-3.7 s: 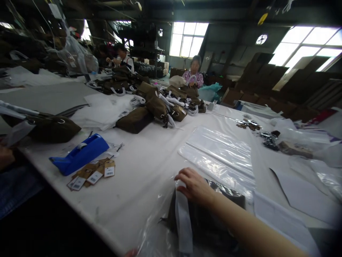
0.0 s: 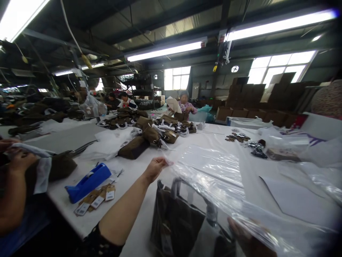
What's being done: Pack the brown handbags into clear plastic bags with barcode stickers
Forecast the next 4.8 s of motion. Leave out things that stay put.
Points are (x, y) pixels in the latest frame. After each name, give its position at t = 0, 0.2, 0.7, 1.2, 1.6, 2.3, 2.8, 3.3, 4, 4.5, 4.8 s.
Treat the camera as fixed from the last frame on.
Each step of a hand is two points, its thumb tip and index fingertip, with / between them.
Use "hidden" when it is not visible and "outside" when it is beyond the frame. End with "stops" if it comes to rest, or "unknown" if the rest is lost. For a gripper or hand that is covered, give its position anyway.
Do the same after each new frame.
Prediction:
brown handbag in clear plastic bag: (190, 225) (202, 233) (195, 246) (188, 224) (200, 182) (196, 209) (196, 219) (197, 216) (196, 211) (196, 208) (198, 213)
left hand: (169, 159)/(172, 160) (135, 203)/(135, 199) (133, 177)/(132, 178) unknown

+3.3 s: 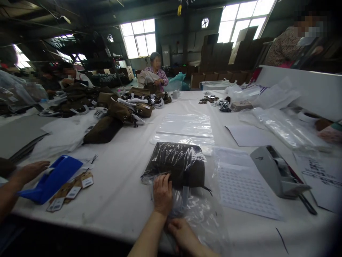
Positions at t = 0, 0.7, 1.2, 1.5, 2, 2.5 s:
brown handbag in clear plastic bag: (176, 170) (176, 166) (175, 164) (176, 167) (174, 166) (178, 162)
piece of clear tape: hidden hidden (318, 197) (245, 172) (171, 171) hidden
right hand: (169, 228)/(166, 234) (315, 172)/(314, 169) (315, 200)/(331, 210) (242, 173)/(249, 181) (170, 172)/(174, 164) (223, 207)/(210, 211)

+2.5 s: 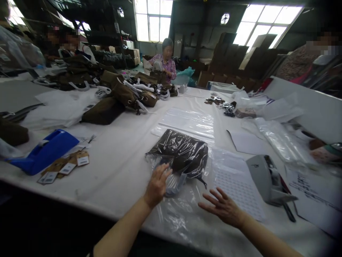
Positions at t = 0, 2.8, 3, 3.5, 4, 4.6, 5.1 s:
brown handbag in clear plastic bag: (179, 156) hidden hidden (176, 179) (174, 185) (178, 185) (191, 170)
piece of clear tape: hidden hidden (306, 202) (189, 171) (162, 167) hidden hidden
right hand: (215, 203)/(203, 204) (305, 202)/(303, 207) (306, 202)/(311, 208) (187, 174)/(192, 176) (165, 178)/(163, 166) (188, 160)/(188, 147) (191, 198)/(183, 193)

